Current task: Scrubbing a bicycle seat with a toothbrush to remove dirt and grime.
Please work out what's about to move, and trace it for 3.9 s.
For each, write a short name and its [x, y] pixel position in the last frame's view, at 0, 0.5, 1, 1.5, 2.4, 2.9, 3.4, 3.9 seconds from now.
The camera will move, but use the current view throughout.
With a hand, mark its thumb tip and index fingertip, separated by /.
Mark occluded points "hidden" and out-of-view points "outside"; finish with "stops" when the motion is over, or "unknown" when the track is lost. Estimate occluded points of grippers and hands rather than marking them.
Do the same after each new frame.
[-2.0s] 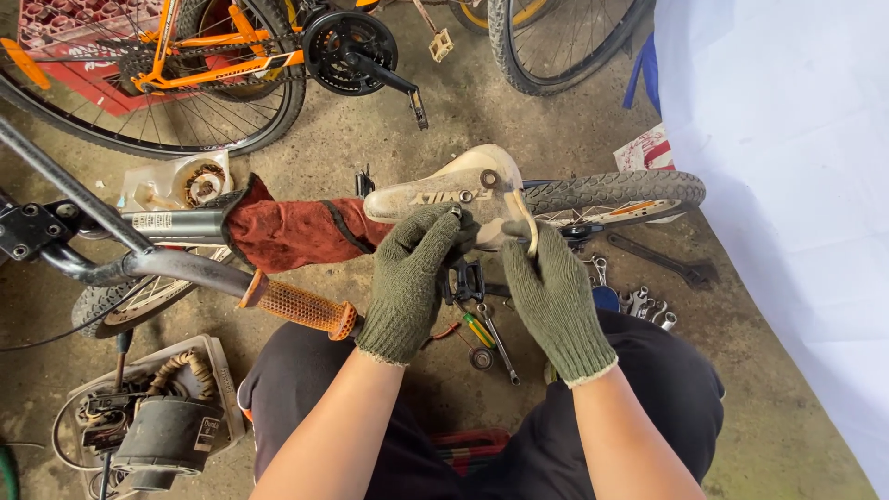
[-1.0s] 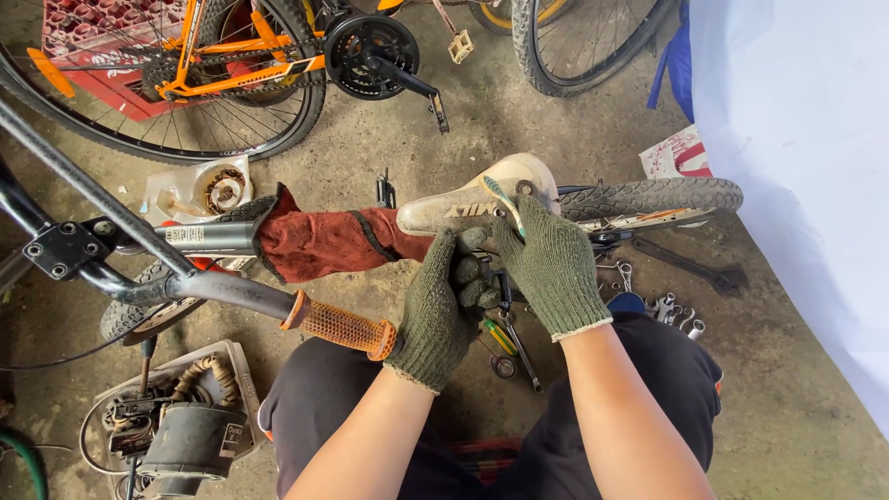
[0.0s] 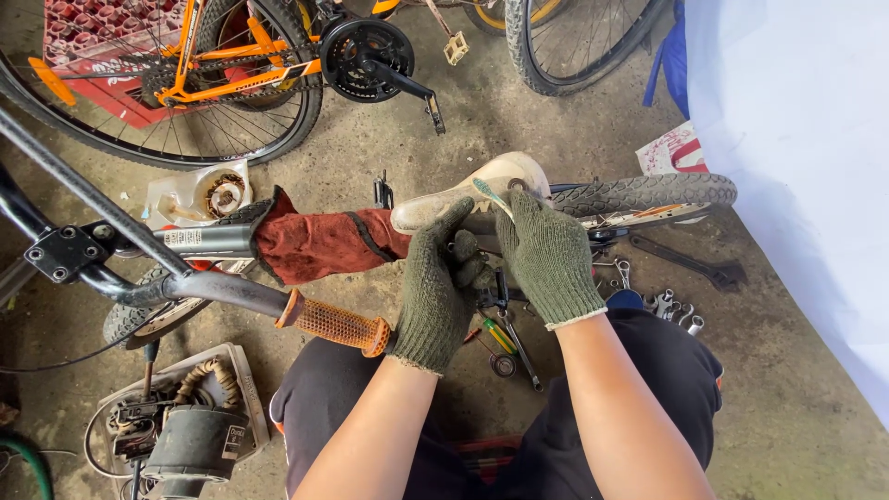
toothbrush: [500, 204] [596, 210] [552, 225] [524, 222] [503, 199] [571, 221] [586, 245] [577, 255]
small metal nut: hidden hidden hidden hidden hidden hidden [532, 241] [511, 218]
left hand: [440, 220]/[464, 206] [472, 199]/[460, 167] [491, 190]/[481, 154] [485, 202]/[465, 159] [446, 200]/[423, 167] [531, 238]/[527, 202] [532, 258]/[532, 224] [515, 229]/[512, 201]
right hand: [505, 214]/[511, 187] [562, 205]/[562, 201] [500, 227]/[507, 203] [488, 223]/[502, 225] [505, 215]/[495, 186] [527, 225]/[531, 217] [542, 239]/[536, 248] [544, 259]/[530, 241]

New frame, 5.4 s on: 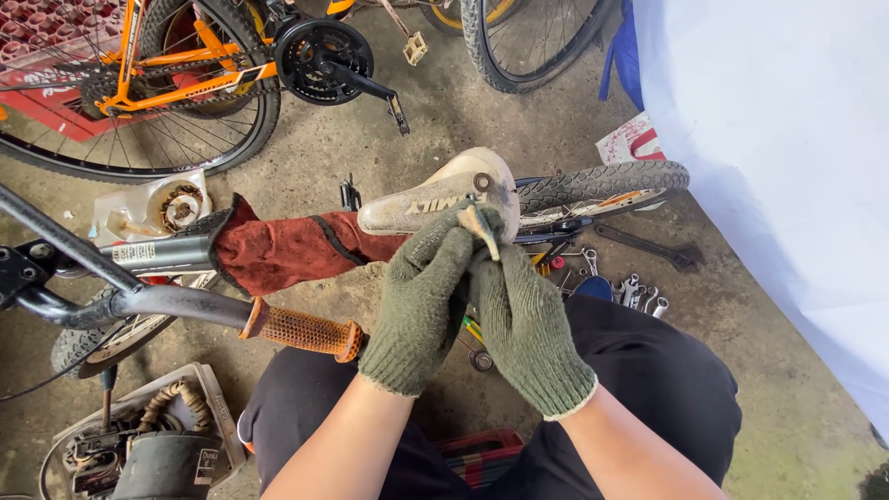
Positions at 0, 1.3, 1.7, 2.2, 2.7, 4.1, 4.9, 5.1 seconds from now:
toothbrush: [488, 239] [502, 248] [493, 259] [505, 254] [489, 259] [497, 251] [492, 264] [494, 259]
left hand: [469, 226]/[475, 205] [480, 240]/[494, 210] [468, 242]/[477, 209] [477, 243]/[484, 212] [463, 239]/[472, 206] [478, 246]/[496, 222] [459, 245]/[468, 214] [475, 241]/[479, 214]
right hand: [483, 285]/[482, 262] [503, 288]/[503, 265] [500, 301]/[498, 278] [493, 312]/[494, 288] [493, 306]/[493, 285] [502, 297]/[496, 271] [493, 298]/[496, 271] [484, 305]/[489, 274]

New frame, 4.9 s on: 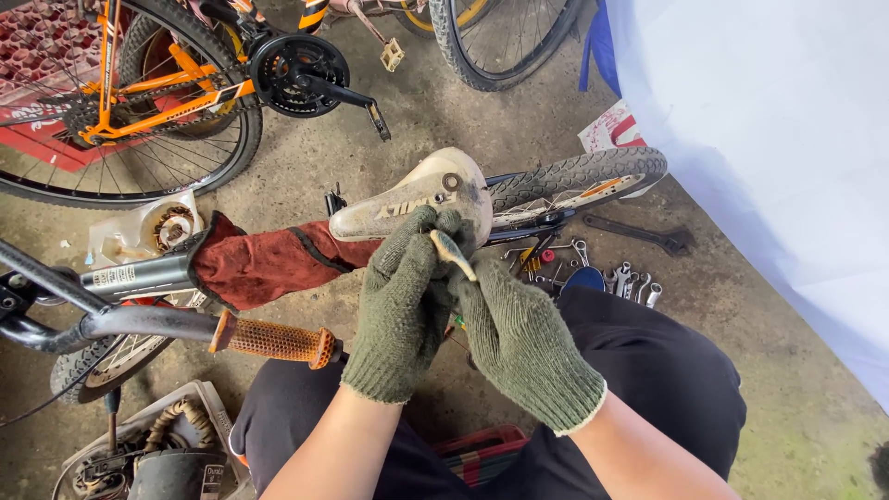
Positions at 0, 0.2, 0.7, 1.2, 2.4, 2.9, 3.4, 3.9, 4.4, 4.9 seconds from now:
toothbrush: [461, 261] [464, 257] [467, 254] [468, 258] [524, 254] [512, 263] [478, 250] [469, 251] [470, 242] [472, 241]
small metal nut: hidden hidden hidden hidden [484, 253] [465, 248] hidden hidden hidden hidden
left hand: [424, 245]/[433, 214] [441, 239]/[446, 213] [439, 243]/[445, 215] [437, 240]/[444, 213] [492, 262]/[492, 228] [470, 252]/[456, 213] [453, 246]/[427, 201] [449, 239]/[424, 194] [443, 238]/[417, 195] [442, 246]/[418, 208]
right hand: [464, 295]/[466, 268] [457, 302]/[461, 271] [456, 315]/[464, 271] [451, 323]/[462, 267] [511, 254]/[507, 217] [498, 273]/[494, 237] [481, 273]/[477, 240] [468, 282]/[464, 253] [457, 281]/[456, 254] [458, 281]/[456, 257]

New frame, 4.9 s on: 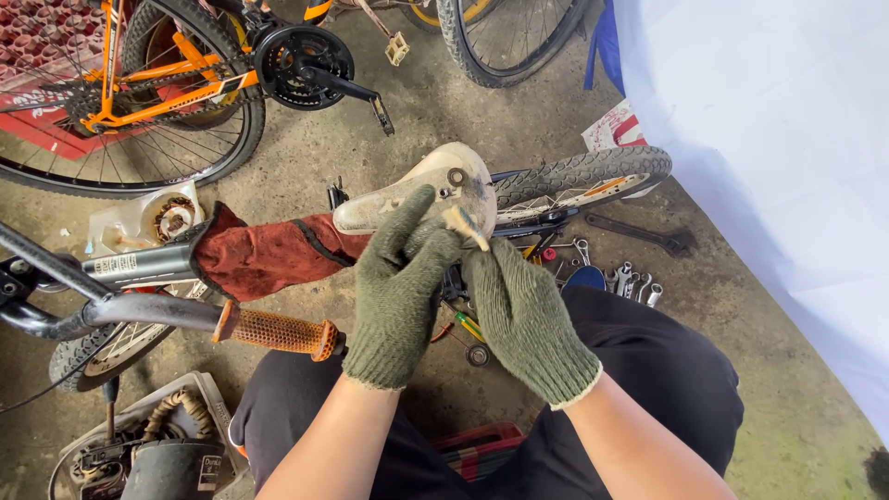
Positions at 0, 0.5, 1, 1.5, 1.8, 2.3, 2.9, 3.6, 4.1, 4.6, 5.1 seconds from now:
toothbrush: [478, 237] [471, 246] [479, 234] [479, 233] [479, 234] [471, 244] [467, 243] [485, 166] [486, 155] [523, 235] [520, 249]
flat metal washer: [456, 176] [456, 176] [456, 176] [456, 176] [456, 176] [456, 176] [456, 176] [456, 176] [466, 178] [479, 226] [482, 245]
small metal nut: hidden hidden hidden hidden hidden hidden [433, 212] [415, 212] [414, 240] hidden hidden
left hand: [448, 242]/[424, 203] [453, 236]/[428, 192] [459, 234]/[431, 191] [455, 238]/[430, 196] [452, 236]/[423, 188] [445, 231]/[423, 190] [430, 220]/[419, 186] [402, 217]/[416, 193] [406, 226]/[421, 206] [486, 242]/[469, 206] [483, 250]/[494, 219]
right hand: [463, 277]/[461, 253] [465, 281]/[465, 259] [457, 272]/[457, 256] [459, 273]/[461, 259] [460, 275]/[461, 261] [458, 281]/[458, 271] [460, 275]/[462, 268] [467, 176]/[485, 154] [471, 176]/[483, 163] [509, 230]/[491, 229] [527, 244]/[520, 267]

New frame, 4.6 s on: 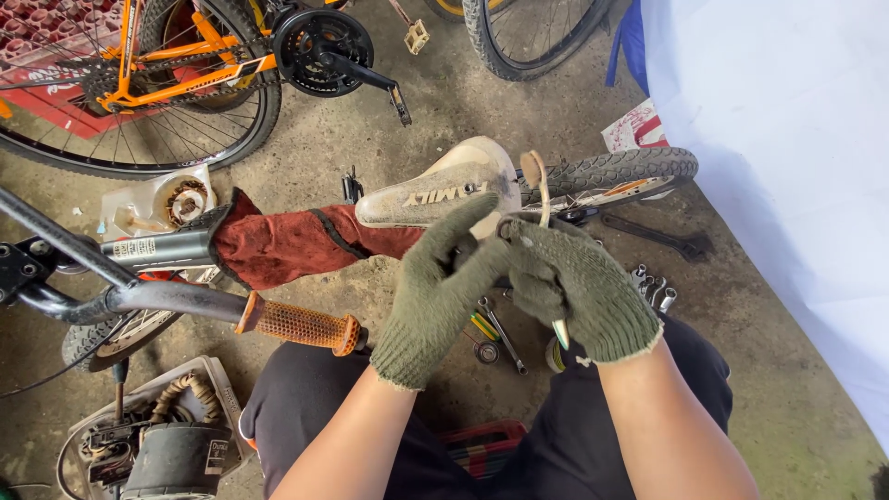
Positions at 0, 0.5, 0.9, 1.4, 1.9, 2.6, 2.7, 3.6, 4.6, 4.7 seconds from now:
toothbrush: [546, 236] [545, 250] [501, 237] [504, 232] [501, 238] [495, 256] [500, 251] [498, 237] [484, 251] [493, 237]
flat metal washer: [506, 226] [515, 247] [484, 226] [493, 234] [483, 230] [480, 226] [481, 227] [486, 228] [475, 212] [484, 221]
left hand: [510, 242]/[492, 203] [506, 251]/[518, 219] [494, 233]/[488, 206] [495, 244]/[506, 232] [491, 239]/[485, 217] [481, 235]/[484, 214] [480, 242]/[482, 224] [487, 244]/[479, 221] [462, 209]/[473, 198] [477, 221]/[481, 206]
right hand: [531, 230]/[512, 228] [551, 245]/[545, 270] [512, 272]/[507, 265] [507, 258]/[503, 251] [505, 286]/[504, 258] [499, 305]/[500, 274] [501, 296]/[504, 267] [496, 290]/[501, 260] [485, 292]/[492, 264] [483, 278]/[491, 251]

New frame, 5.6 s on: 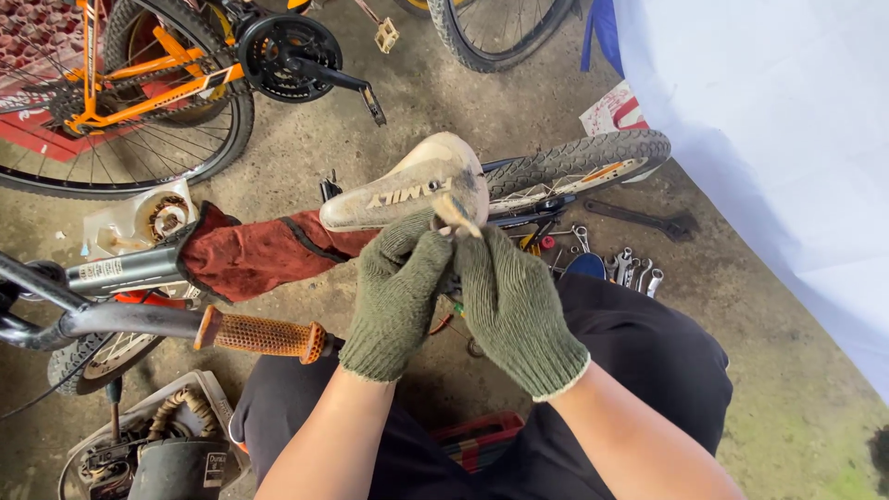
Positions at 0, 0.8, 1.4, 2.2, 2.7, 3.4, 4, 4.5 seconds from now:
toothbrush: [468, 224] [537, 231] [505, 245] [465, 239] [459, 239] [468, 220] stops
flat metal washer: [446, 229] [476, 223] [460, 226] [440, 221] [434, 218] [454, 227] [454, 224] [455, 219]
left hand: [436, 219]/[469, 223] [467, 226]/[476, 211] [457, 227]/[462, 219] [444, 233]/[457, 209] [443, 232]/[452, 209] [470, 237]/[457, 216] [456, 232]/[466, 218] [472, 230]/[454, 213]
right hand: [455, 277]/[461, 253] [468, 270]/[502, 211] [473, 260]/[470, 224] [464, 298]/[466, 258] [464, 291]/[465, 254] [472, 272]/[473, 241] [471, 267]/[472, 240] [469, 266]/[481, 229]

